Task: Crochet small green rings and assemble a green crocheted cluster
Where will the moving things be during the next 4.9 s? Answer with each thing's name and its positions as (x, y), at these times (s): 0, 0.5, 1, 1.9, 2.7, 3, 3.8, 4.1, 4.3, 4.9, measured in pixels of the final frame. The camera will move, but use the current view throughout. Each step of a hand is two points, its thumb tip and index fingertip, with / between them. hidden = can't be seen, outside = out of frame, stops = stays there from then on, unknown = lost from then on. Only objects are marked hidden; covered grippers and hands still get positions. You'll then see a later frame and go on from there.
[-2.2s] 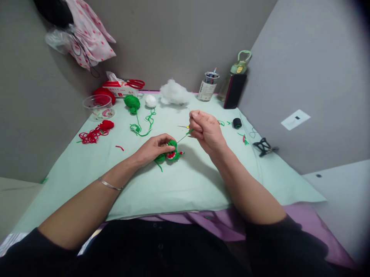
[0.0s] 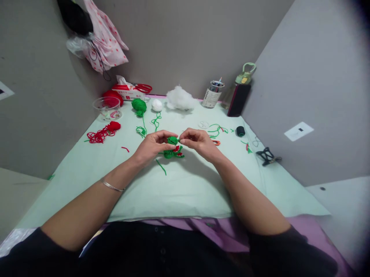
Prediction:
green crocheted cluster: (173, 148) (176, 150) (175, 145) (174, 159) (173, 160) (174, 158) stops
metal yarn needle: (179, 140) (180, 138) (181, 137) (187, 131) (187, 131) hidden hidden hidden hidden (186, 131)
red thread snips: (216, 143) (216, 143) (216, 143) hidden hidden (200, 141) (184, 139) (181, 141) (181, 142) (189, 152)
left hand: (177, 146)/(177, 137) (178, 146)/(180, 137) (177, 143)/(171, 136) (180, 146)/(182, 147) (176, 145)/(178, 145) (176, 143)/(180, 142) (176, 143)/(179, 128) (177, 145)/(180, 130) (177, 145)/(179, 131) (156, 125)/(160, 116)
right hand: (180, 141)/(181, 143) (181, 141)/(180, 142) (181, 139)/(182, 136) (191, 126)/(196, 132) (194, 124)/(197, 129) (197, 132)/(197, 129) (184, 138)/(186, 147) (178, 141)/(184, 149) (178, 139)/(182, 149) (189, 137)/(187, 140)

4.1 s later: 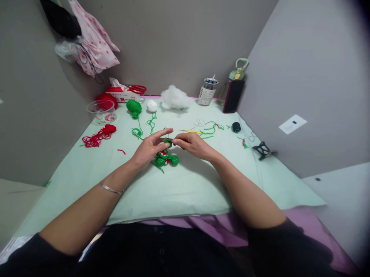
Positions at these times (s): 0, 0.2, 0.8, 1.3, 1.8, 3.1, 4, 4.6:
metal yarn needle: hidden hidden (182, 130) (181, 130) (180, 130) (173, 130) (169, 135) (174, 132)
red thread snips: (173, 141) (174, 141) (181, 151) stops
small crocheted watermelon slice: hidden hidden (134, 167) (134, 167) (154, 147) (164, 144) hidden hidden
left hand: (172, 144)/(175, 130) (172, 144)/(173, 130) (150, 126)/(154, 116) (151, 149)/(150, 148) (159, 134)/(155, 136) (167, 136)/(172, 133) (167, 139)/(175, 128) (168, 140)/(177, 133)
right hand: (173, 140)/(179, 149) (173, 138)/(178, 148) (185, 136)/(183, 139) (187, 138)/(182, 141) (184, 137)/(181, 136) (176, 130)/(175, 131) (171, 137)/(167, 139) (175, 132)/(177, 135)

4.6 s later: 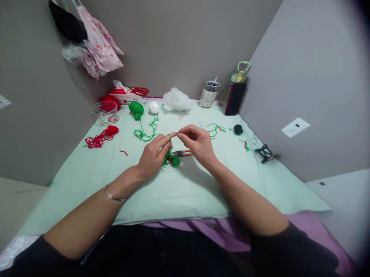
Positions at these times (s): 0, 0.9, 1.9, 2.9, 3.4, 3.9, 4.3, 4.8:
left hand: (170, 142)/(180, 135) (171, 142)/(177, 131) (171, 143)/(178, 131) (172, 144)/(177, 134) (171, 144)/(177, 134) (168, 145)/(176, 139) (168, 145)/(176, 139) (168, 145)/(175, 143)
right hand: (178, 134)/(179, 137) (172, 139)/(172, 144) (173, 139)/(175, 144) (171, 139)/(175, 144) (172, 140)/(173, 143) stops

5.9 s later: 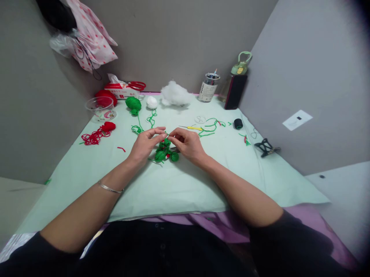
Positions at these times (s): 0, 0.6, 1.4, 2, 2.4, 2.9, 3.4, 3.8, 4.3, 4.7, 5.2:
green crocheted cluster: (166, 152) (166, 152) (166, 152) (166, 152) (166, 152) (167, 153) (168, 142) (164, 139) (166, 136) (160, 132) (166, 134)
metal yarn needle: (168, 135) (170, 135) (171, 133) (183, 125) (185, 123) (183, 125) (183, 120) (181, 122) (178, 125) (176, 127) (174, 127)
small crocheted watermelon slice: (161, 144) (162, 141) (168, 140) (168, 143) (171, 142) (176, 141) (182, 137) (183, 137) (186, 138) (187, 139) (182, 138)
left hand: (168, 135)/(166, 137) (162, 136)/(160, 139) (175, 143)/(176, 140) (176, 145)/(175, 144) (171, 136)/(171, 135) (167, 149)/(170, 148) (169, 141)/(168, 144) (166, 131)/(164, 137) (167, 135)/(170, 130) (164, 130)/(161, 126) (167, 133)/(171, 125)
right hand: (168, 138)/(170, 141) (172, 136)/(172, 138) (172, 133)/(175, 135) (184, 119)/(187, 122) (186, 118)/(187, 120) (184, 119)/(186, 122) (182, 123)/(184, 125) (172, 135)/(170, 129) (176, 135)/(174, 127) (177, 128)/(179, 131) (176, 128)/(178, 129)

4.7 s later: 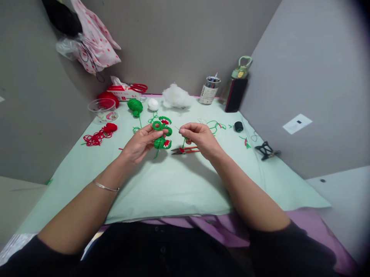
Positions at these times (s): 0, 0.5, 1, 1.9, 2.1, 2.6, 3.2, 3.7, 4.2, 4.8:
green crocheted cluster: (162, 134) (168, 137) (168, 137) (169, 138) (169, 138) (169, 138) (170, 139) (168, 139) (168, 146) (167, 143)
left hand: (165, 132)/(163, 128) (168, 135)/(172, 127) (170, 136)/(172, 126) (170, 137)/(171, 126) (170, 137)/(171, 126) (170, 138)/(171, 126) (171, 140)/(172, 127) (170, 136)/(171, 126) (169, 135)/(169, 128) (169, 135)/(167, 129)
right hand: (179, 131)/(180, 133) (178, 130)/(179, 131) (175, 132)/(178, 132) (174, 134)/(176, 134) (174, 134)/(176, 134) (175, 134)/(177, 134) (174, 136)/(175, 136) (173, 136)/(172, 135) (172, 136)/(169, 137) (173, 138)/(174, 144)

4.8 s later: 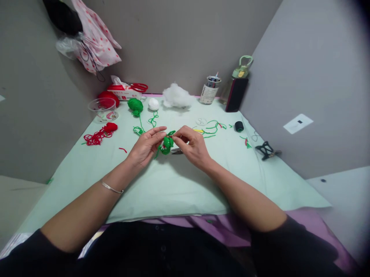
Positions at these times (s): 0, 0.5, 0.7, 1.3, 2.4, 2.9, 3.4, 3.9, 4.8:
green crocheted cluster: (167, 143) (172, 135) (168, 137) (172, 156) (169, 160) (169, 146) (167, 141) (165, 144) (165, 145)
metal yarn needle: hidden hidden hidden hidden (174, 136) (179, 127) (181, 129) (179, 128) (174, 133)
left hand: (169, 134)/(167, 128) (168, 129)/(169, 135) (169, 132)/(167, 136) (176, 146)/(174, 151) (173, 151)/(177, 153) (171, 146)/(170, 136) (167, 135)/(166, 133) (167, 131)/(164, 131) (166, 131)/(165, 131)
right hand: (174, 138)/(174, 143) (177, 132)/(177, 137) (173, 135)/(173, 142) (173, 140)/(165, 139) (176, 133)/(176, 135) (185, 127)/(185, 123) (182, 127)/(182, 122) (180, 129)/(181, 128) (176, 135)/(174, 137)

